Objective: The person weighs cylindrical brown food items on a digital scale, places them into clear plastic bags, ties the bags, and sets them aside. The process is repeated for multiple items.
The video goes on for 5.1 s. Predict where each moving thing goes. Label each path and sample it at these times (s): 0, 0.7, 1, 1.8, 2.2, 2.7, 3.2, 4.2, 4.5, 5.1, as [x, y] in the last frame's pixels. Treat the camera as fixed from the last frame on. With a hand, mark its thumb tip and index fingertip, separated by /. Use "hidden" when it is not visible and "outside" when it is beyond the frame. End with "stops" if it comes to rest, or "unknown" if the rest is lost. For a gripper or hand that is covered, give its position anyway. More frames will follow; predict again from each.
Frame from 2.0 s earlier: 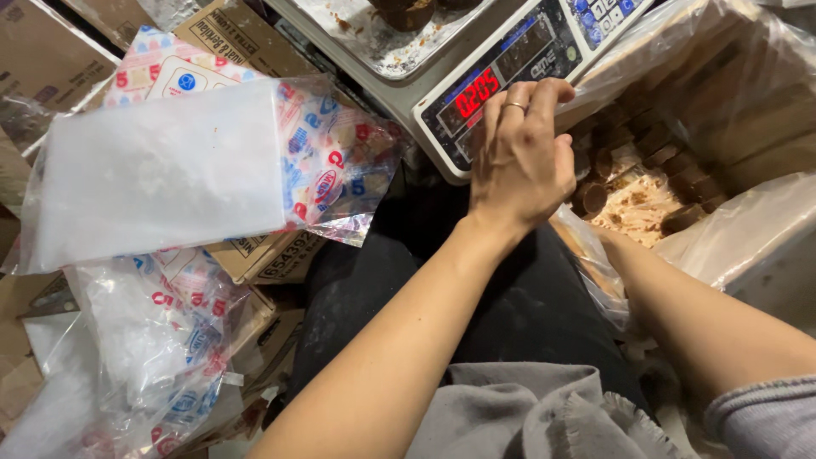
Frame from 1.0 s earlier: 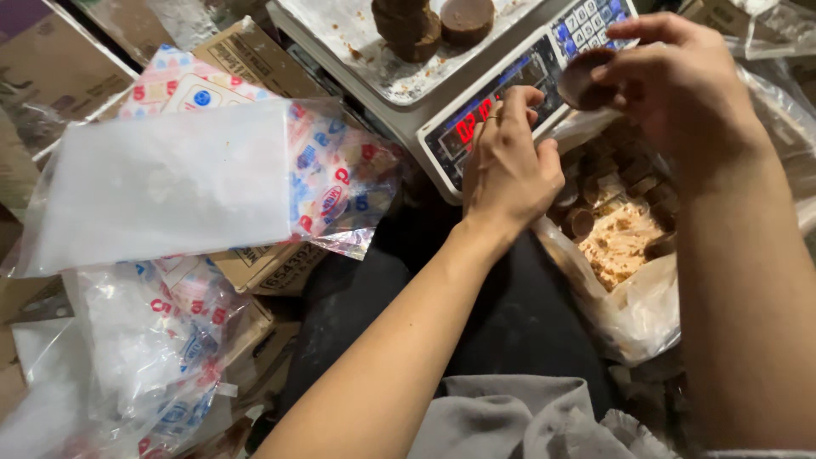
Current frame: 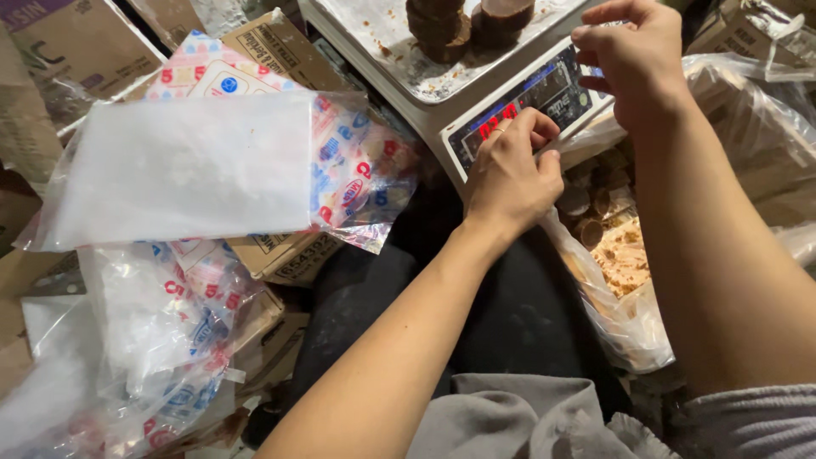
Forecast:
small clear plastic bag: hidden hidden hidden hidden hidden [366, 162] [449, 204] [576, 219] [536, 195] [407, 197]
printed pack of clear plastic bags: [229, 170] [229, 170] [229, 170] [220, 158] [224, 162] [201, 162] [191, 166] stops
left hand: [550, 152]/[547, 133] [531, 147]/[534, 127] [419, 141]/[414, 114] [250, 181]/[241, 162] [292, 174]/[260, 150] [285, 188]/[255, 162] [407, 159]/[382, 141] [571, 193]/[558, 186] [515, 193]/[512, 175] [355, 155]/[369, 121]
right hand: [577, 34]/[588, 21] [555, 48]/[563, 35] [441, 81]/[443, 60] [394, 192]/[400, 191] [399, 169]/[397, 164] [376, 153]/[400, 155] [487, 178]/[498, 163] [653, 193]/[636, 201] [549, 213]/[546, 185] [426, 48]/outside

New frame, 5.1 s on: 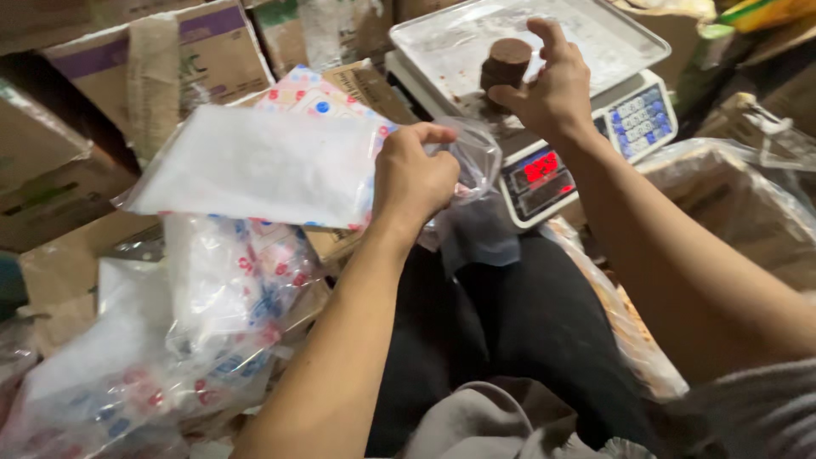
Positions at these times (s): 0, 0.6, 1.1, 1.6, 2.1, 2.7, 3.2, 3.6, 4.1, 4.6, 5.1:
tall stack of brown discs: [505, 71] [489, 78] [488, 48] [468, 105] [487, 81] [477, 76] [464, 141] [460, 144] hidden hidden hidden
small clear plastic bag: [474, 198] [436, 185] [438, 196] [434, 220] [431, 217] [433, 215] [434, 227] [439, 219] [442, 210] stops
left hand: [441, 157]/[453, 137] [403, 149]/[413, 127] [417, 144]/[420, 127] [441, 149]/[446, 122] [430, 148]/[441, 117] [429, 146]/[431, 107] [450, 150]/[455, 130] [452, 151]/[453, 128] [433, 148]/[433, 104] [421, 153]/[421, 111] [413, 151]/[419, 115]
right hand: [495, 96]/[532, 24] [483, 108]/[493, 38] [472, 67]/[490, 26] [444, 140]/[466, 65] [470, 92]/[483, 57] [457, 98]/[471, 48] [471, 115]/[463, 76] [486, 133]/[474, 80] [461, 127]/[460, 90] [498, 95]/[518, 60] [526, 100]/[570, 59]

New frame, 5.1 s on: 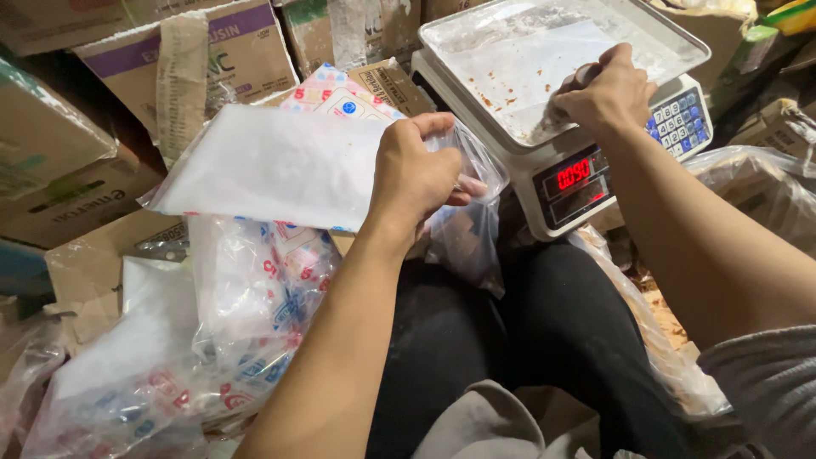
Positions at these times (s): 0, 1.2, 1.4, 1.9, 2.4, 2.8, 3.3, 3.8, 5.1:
short stack of brown discs: [580, 84] [522, 162] [543, 171] [604, 201] hidden hidden hidden hidden hidden
small clear plastic bag: [468, 217] [489, 240] [494, 244] [551, 253] [667, 228] [712, 237] [742, 241] [737, 233] [683, 290]
left hand: [446, 159]/[452, 121] [493, 173]/[505, 133] [504, 179]/[509, 132] [567, 185]/[564, 137] [711, 149]/[694, 98] [665, 173]/[647, 168] [671, 172]/[661, 176] [743, 181]/[740, 176] [720, 239]/[746, 214]
right hand: [557, 106]/[605, 65] [520, 196]/[504, 122] [533, 182]/[524, 135] [579, 180]/[580, 149] [762, 145]/[753, 132] outside/[806, 141] outside [697, 260]/[712, 198] [777, 299]/[749, 189]

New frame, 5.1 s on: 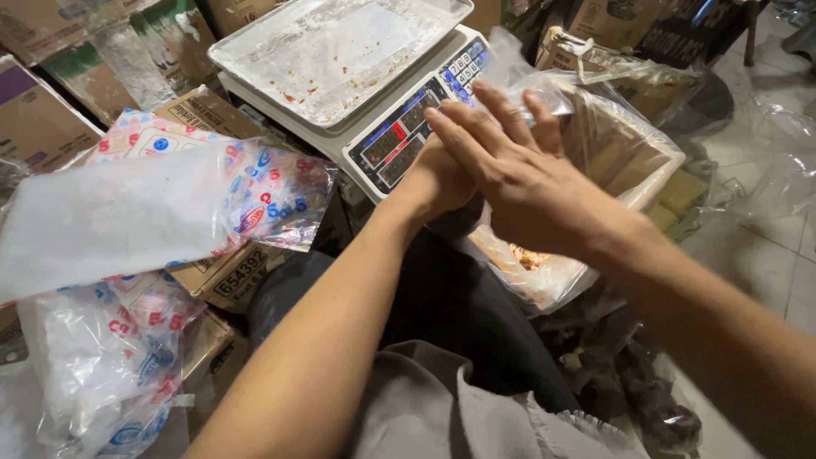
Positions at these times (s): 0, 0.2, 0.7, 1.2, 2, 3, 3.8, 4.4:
small clear plastic bag: [462, 212] [450, 213] [446, 210] [439, 199] [527, 163] [445, 196] [467, 200] [475, 196]
left hand: [486, 160]/[498, 133] [496, 155]/[499, 156] [479, 201]/[462, 188] [456, 161]/[462, 141] [449, 105]/[465, 110] [445, 136]/[439, 144] [478, 157]/[479, 142] [463, 148]/[467, 140]
right hand: [505, 192]/[431, 114] [508, 168]/[461, 101] [505, 203]/[525, 191] [521, 145]/[479, 145] [502, 153]/[480, 139] [447, 168]/[446, 163] [497, 135]/[482, 152] [467, 156]/[465, 142]

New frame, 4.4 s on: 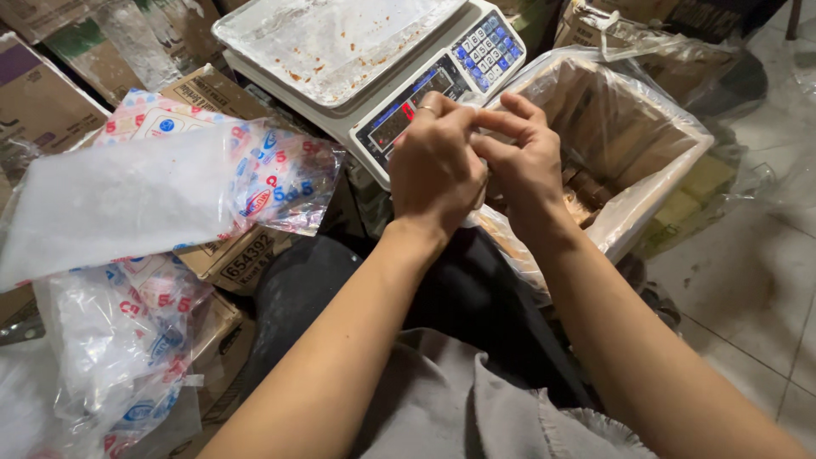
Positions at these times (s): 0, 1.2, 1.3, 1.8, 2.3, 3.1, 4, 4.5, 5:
small clear plastic bag: [482, 179] [452, 184] [452, 184] [455, 172] [453, 181] [467, 186] [465, 183] [468, 189] [455, 185]
left hand: [470, 127]/[475, 119] [423, 120]/[401, 93] [425, 118]/[398, 93] [446, 118]/[408, 92] [427, 124]/[400, 103] [450, 160]/[436, 160] [451, 143]/[440, 150] [466, 155]/[454, 150] [449, 174]/[456, 148]
right hand: [474, 136]/[473, 122] [451, 131]/[445, 131] [446, 127]/[446, 127] [463, 120]/[507, 92] [453, 131]/[496, 96] [462, 156]/[500, 86] [458, 161]/[463, 151] [463, 159]/[468, 158] [454, 152]/[460, 164]

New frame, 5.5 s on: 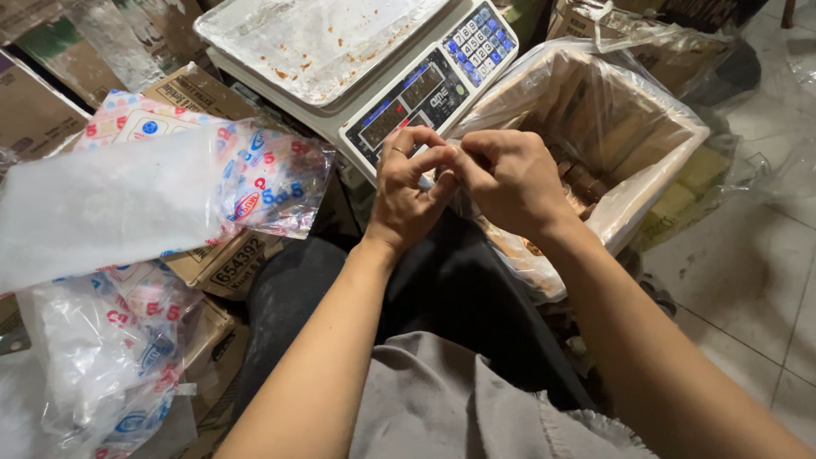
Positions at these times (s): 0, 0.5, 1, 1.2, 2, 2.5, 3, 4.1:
small clear plastic bag: [456, 189] [450, 186] [476, 187] [512, 193] [730, 273] [682, 378] [658, 371] hidden
left hand: [457, 175]/[455, 155] [462, 178]/[457, 160] [479, 186]/[476, 146] [511, 186]/[511, 146] [730, 271]/[751, 234] [660, 369]/[687, 349] [660, 377]/[674, 352] [679, 300]/[691, 271]
right hand: [451, 151]/[455, 162] [449, 157]/[455, 180] [490, 137]/[489, 166] [527, 129]/[528, 165] [794, 212]/[770, 250] [724, 351]/[705, 371] [681, 351]/[679, 361] [675, 272]/[670, 265]

